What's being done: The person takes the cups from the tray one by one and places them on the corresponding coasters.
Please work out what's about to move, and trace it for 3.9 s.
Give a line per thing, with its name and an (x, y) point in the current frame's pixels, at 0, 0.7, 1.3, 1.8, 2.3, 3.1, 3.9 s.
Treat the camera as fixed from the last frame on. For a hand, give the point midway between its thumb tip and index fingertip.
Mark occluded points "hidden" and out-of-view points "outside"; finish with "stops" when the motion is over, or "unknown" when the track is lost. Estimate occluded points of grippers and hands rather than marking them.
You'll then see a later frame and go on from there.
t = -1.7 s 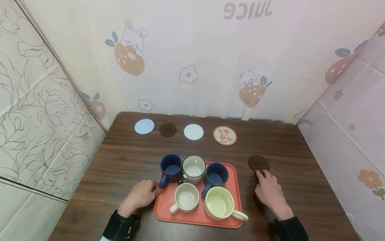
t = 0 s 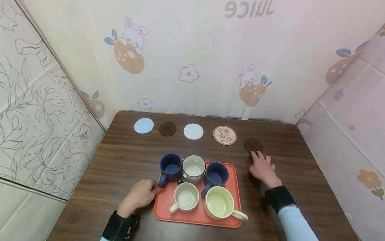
left hand: (163, 195) (163, 194) (162, 190) (170, 183) stops
right hand: (260, 159) (259, 154) (258, 154) (249, 168) (248, 170) (241, 177) (241, 179)

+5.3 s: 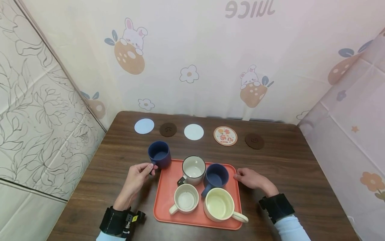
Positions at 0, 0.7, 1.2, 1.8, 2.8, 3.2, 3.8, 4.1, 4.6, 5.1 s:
dark blue mug: (159, 155) (154, 151) (151, 146) (147, 143) (146, 138) (144, 136) (143, 133) (143, 131) (142, 127) (141, 123)
left hand: (160, 168) (153, 162) (149, 156) (146, 151) (144, 145) (143, 143) (142, 140) (142, 139) (141, 134) (140, 129)

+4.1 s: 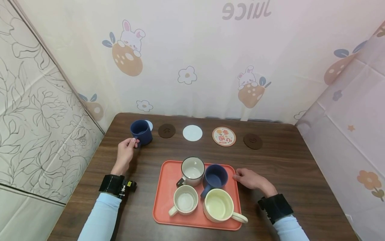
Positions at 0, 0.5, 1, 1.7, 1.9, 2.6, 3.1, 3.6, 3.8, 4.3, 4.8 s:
dark blue mug: (141, 133) (141, 129) (140, 124) stops
left hand: (140, 140) (140, 136) (139, 130) (140, 128) (140, 128) (140, 127) (141, 127) (139, 128) (137, 129) (178, 169) (187, 183)

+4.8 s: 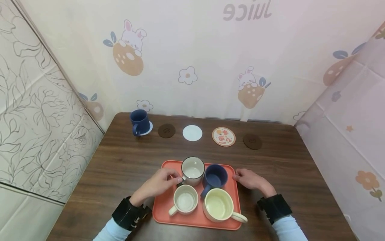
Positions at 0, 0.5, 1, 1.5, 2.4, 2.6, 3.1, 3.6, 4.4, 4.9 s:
white mug with black rim and handle: (192, 171) (192, 170) (192, 171) (191, 170) (191, 165) (189, 162) (182, 153) (177, 147) (171, 141) (168, 137)
left hand: (187, 183) (186, 182) (186, 183) (187, 184) (186, 178) (185, 176) (182, 168) (179, 161) (175, 153) (173, 149)

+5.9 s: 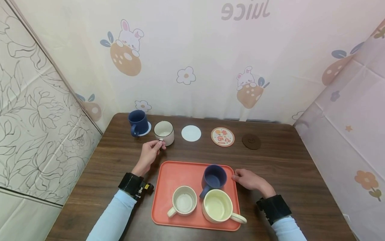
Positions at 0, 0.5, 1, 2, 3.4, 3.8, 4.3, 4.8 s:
white mug with black rim and handle: (164, 133) (164, 131) (163, 128) (164, 124) stops
left hand: (168, 143) (168, 140) (167, 137) (168, 132) (159, 138) (170, 187) (174, 217) (178, 216)

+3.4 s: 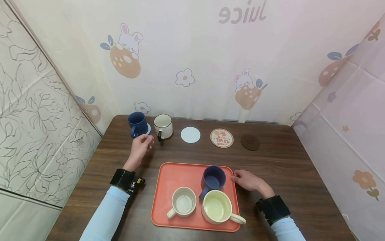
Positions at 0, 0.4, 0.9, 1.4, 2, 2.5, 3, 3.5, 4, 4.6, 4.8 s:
small cream mug: (184, 202) (184, 202) (184, 202) (184, 202) (184, 202) (183, 202) (183, 202) (182, 197) (180, 180) (180, 171) (181, 168)
left hand: (159, 139) (170, 188) (173, 218) (177, 217) (177, 218) (177, 219) (176, 220) (177, 213) (180, 197) (180, 189) (182, 186)

